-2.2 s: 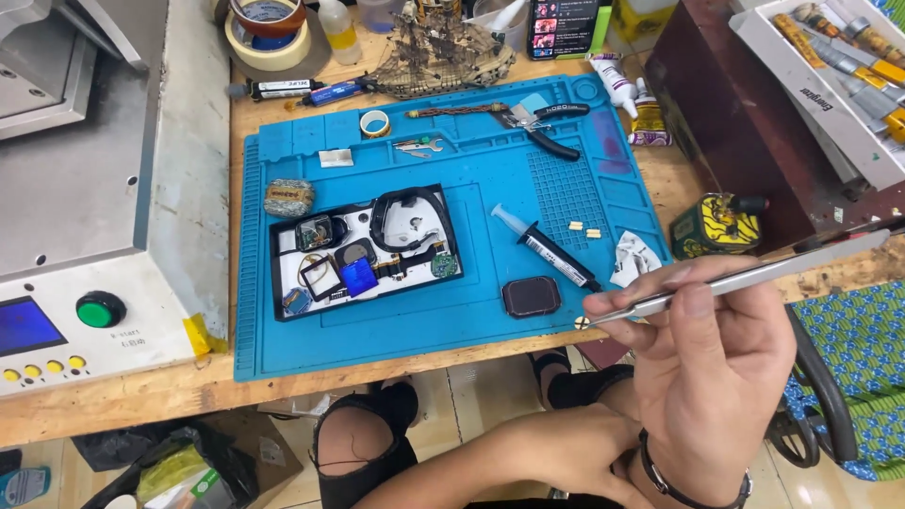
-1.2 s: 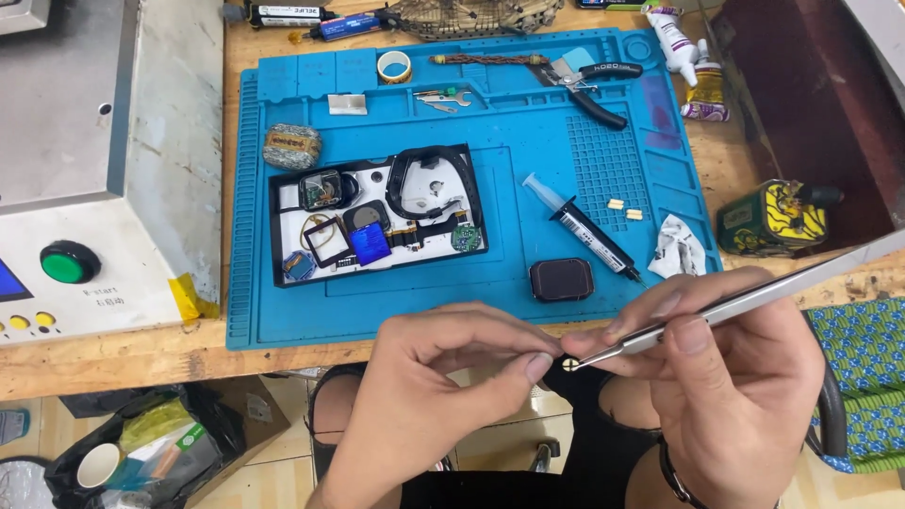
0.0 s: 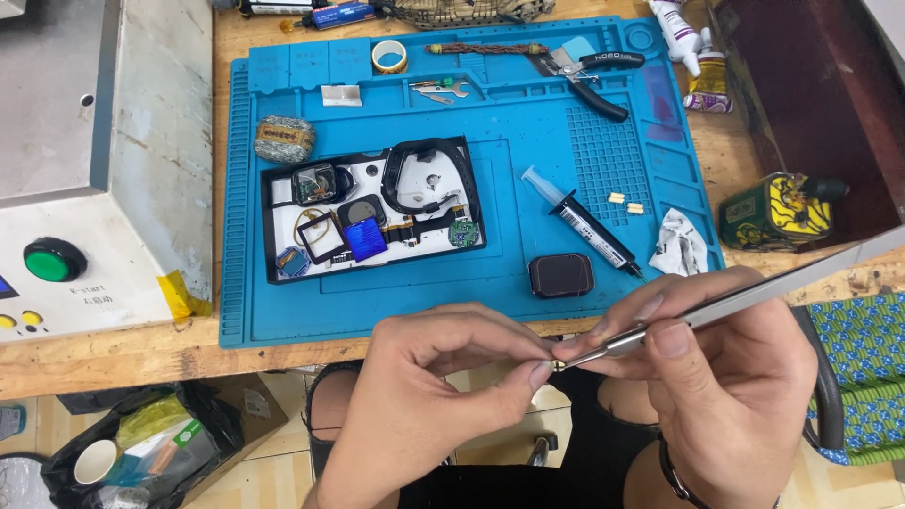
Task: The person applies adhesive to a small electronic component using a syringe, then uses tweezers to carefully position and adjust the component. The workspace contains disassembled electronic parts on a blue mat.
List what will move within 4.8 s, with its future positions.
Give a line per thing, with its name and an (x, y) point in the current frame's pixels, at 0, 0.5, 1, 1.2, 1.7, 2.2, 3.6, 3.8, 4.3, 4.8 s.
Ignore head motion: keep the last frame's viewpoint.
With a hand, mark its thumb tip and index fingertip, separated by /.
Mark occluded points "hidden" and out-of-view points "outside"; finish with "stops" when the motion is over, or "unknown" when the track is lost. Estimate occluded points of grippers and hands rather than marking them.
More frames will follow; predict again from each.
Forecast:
metal tweezers: (744, 300) (779, 300) (806, 357) (813, 413) (771, 443) (765, 440) (765, 442) (765, 442) (743, 456) (742, 456)
small round gold and black component: (557, 365) (558, 373) (542, 387) (538, 404) (537, 419) (538, 417) (545, 419) (547, 419) (551, 406) (553, 404)
left hand: (548, 373)/(552, 360) (547, 373)/(548, 369) (529, 385)/(535, 376) (525, 402)/(527, 390) (523, 421)/(524, 407) (523, 418)/(524, 403) (532, 417)/(531, 409) (534, 419)/(532, 409) (538, 406)/(538, 399) (543, 403)/(542, 395)
right hand: (666, 323)/(652, 314) (736, 316)/(711, 301) (793, 377)/(708, 360) (721, 433)/(693, 393) (707, 442)/(676, 406) (703, 443)/(666, 402) (700, 440)/(663, 404) (698, 442)/(659, 405) (705, 465)/(675, 417) (702, 463)/(673, 416)

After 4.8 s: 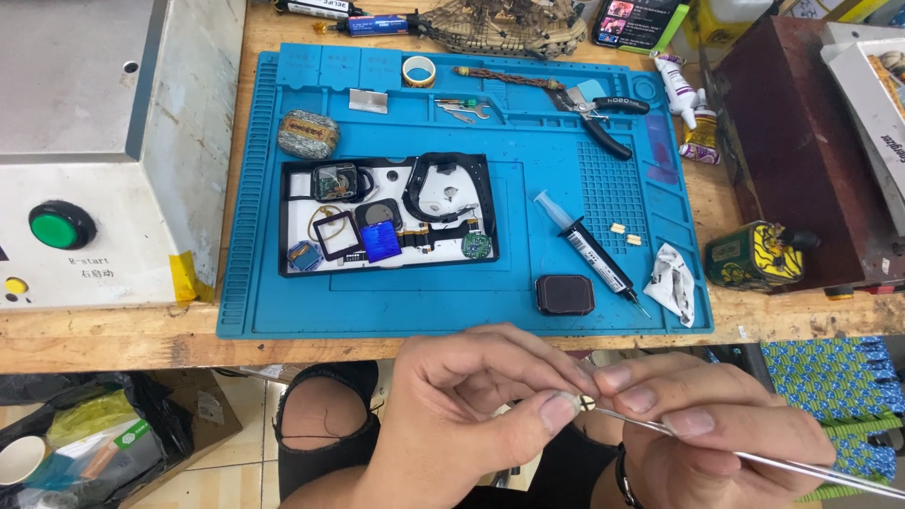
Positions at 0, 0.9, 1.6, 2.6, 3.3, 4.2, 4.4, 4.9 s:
metal tweezers: (752, 458) (755, 458) (756, 460) (754, 462) (754, 459) (634, 302) (643, 312) (645, 339)
small round gold and black component: (585, 403) (587, 401) (587, 402) (586, 400) (586, 397) (492, 280) (504, 286) (514, 298)
left hand: (576, 402)/(575, 394) (576, 398)/(578, 387) (575, 399)/(579, 388) (572, 399)/(572, 385) (573, 395)/(574, 388) (485, 284)/(484, 284) (499, 289)/(494, 289) (509, 300)/(503, 300)
right hand: (719, 462)/(686, 422) (716, 458)/(683, 417) (716, 458)/(677, 417) (707, 460)/(674, 423) (707, 452)/(674, 414) (581, 298)/(573, 285) (596, 309)/(589, 292) (606, 334)/(591, 320)

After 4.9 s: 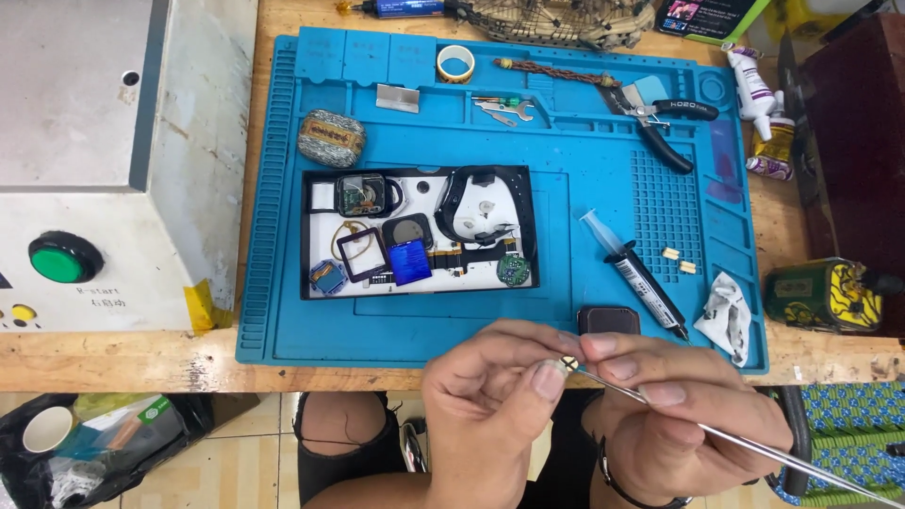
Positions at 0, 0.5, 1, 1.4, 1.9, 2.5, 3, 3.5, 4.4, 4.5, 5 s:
metal tweezers: (728, 437) (741, 445) (741, 445) (742, 445) (771, 485) (832, 433) (801, 437) (791, 440) (791, 450) stops
small round gold and black component: (568, 363) (573, 366) (574, 366) (574, 366) (590, 403) (623, 434) (616, 451) (609, 457) stops
left hand: (562, 365)/(555, 364) (565, 368)/(561, 368) (567, 368)/(559, 368) (566, 369)/(559, 368) (577, 401)/(579, 393) (610, 431)/(612, 425) (602, 445)/(606, 432) (596, 453)/(595, 439) stops
right hand: (684, 431)/(656, 392) (689, 434)/(660, 393) (688, 433)/(661, 395) (693, 432)/(663, 397) (749, 499)/(707, 444) (782, 439)/(721, 404) (752, 452)/(704, 429) (741, 457)/(687, 435) (741, 471)/(686, 440) (748, 475)/(688, 441) (744, 467)/(688, 444)

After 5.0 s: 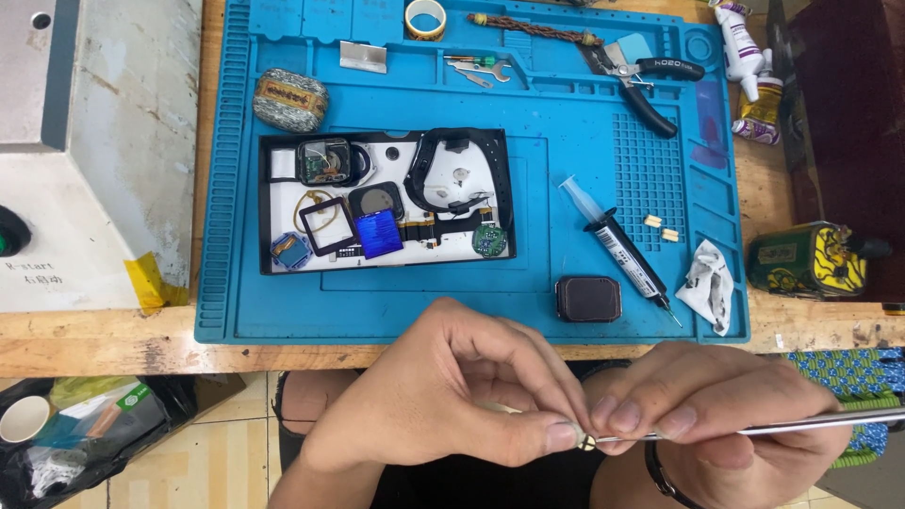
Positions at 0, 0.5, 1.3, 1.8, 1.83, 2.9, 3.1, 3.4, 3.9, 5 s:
metal tweezers: (778, 427) (776, 430) outside (897, 317) (895, 317) (858, 305) (855, 305) (854, 303) (853, 303) (839, 391)
small round gold and black component: (587, 441) (586, 445) (553, 343) (565, 367) (564, 368) (569, 382) (568, 383) (568, 383) (569, 383) (615, 444)
left hand: (573, 437)/(571, 422) (572, 440)/(573, 427) (541, 342)/(543, 346) (552, 359)/(560, 356) (554, 361)/(559, 360) (559, 373)/(562, 376) (558, 375)/(561, 377) (560, 376)/(560, 376) (560, 376)/(563, 379) (602, 434)/(604, 430)
right hand: (727, 447)/(669, 424) (726, 450)/(672, 421) outside/(891, 315) (770, 319)/(738, 333) (766, 320)/(736, 338) (745, 314)/(715, 328) (742, 315)/(714, 329) (742, 314)/(714, 328) (743, 314)/(712, 328) (800, 401)/(739, 384)

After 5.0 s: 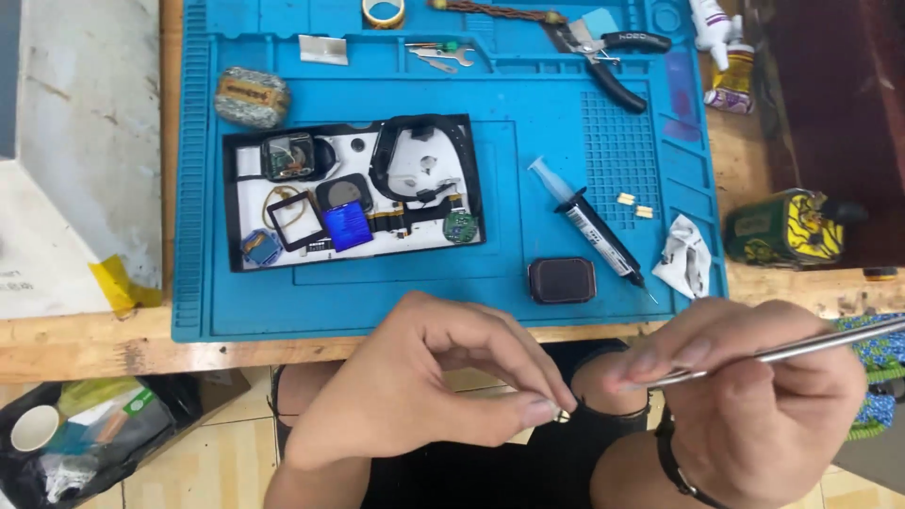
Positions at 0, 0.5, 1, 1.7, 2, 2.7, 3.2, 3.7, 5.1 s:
metal tweezers: (785, 352) (698, 379) (700, 384) stops
small round gold and black component: (563, 416) (542, 435) (543, 434) (540, 433) (541, 434) stops
left hand: (549, 406)/(553, 402) (525, 431)/(528, 412) (530, 425)/(532, 412) (525, 421)/(532, 406) (527, 422)/(534, 407) (531, 424)/(532, 412) (531, 425)/(534, 414) stops
right hand: (745, 364)/(694, 352) (666, 403)/(626, 390) (658, 411)/(619, 395) (653, 410)/(619, 396) (655, 411)/(614, 397) (657, 411)/(623, 402) (659, 412)/(622, 407) (658, 408)/(625, 401) (670, 413)/(625, 404)

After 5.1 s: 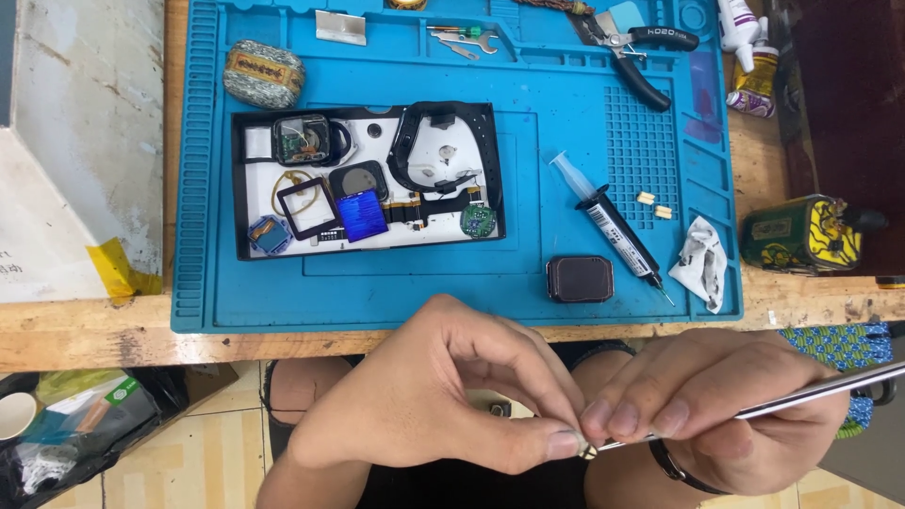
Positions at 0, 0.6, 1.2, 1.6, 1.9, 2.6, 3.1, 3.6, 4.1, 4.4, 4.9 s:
metal tweezers: (761, 407) (765, 408) outside (686, 495) (589, 503) (600, 475) (598, 474) (599, 477) (606, 471) stops
small round gold and black component: (588, 452) (588, 449) (433, 259) (423, 308) (485, 396) (517, 396) (513, 396) (513, 397) (516, 395) stops
left hand: (576, 446)/(577, 427) (576, 443)/(580, 426) (419, 269)/(429, 273) (409, 315)/(425, 320) (477, 408)/(478, 394) (503, 411)/(498, 401) (499, 411)/(490, 405) (503, 417)/(491, 406) (507, 415)/(492, 403) (504, 411)/(494, 397) (506, 404)/(493, 396)
right hand: (726, 433)/(670, 420) (726, 437)/(677, 422) (487, 494)/(452, 440) (661, 505)/(609, 450) (593, 484)/(534, 452) (566, 482)/(573, 421) (560, 478)/(566, 424) (562, 463)/(570, 421) (578, 458)/(573, 419) stops

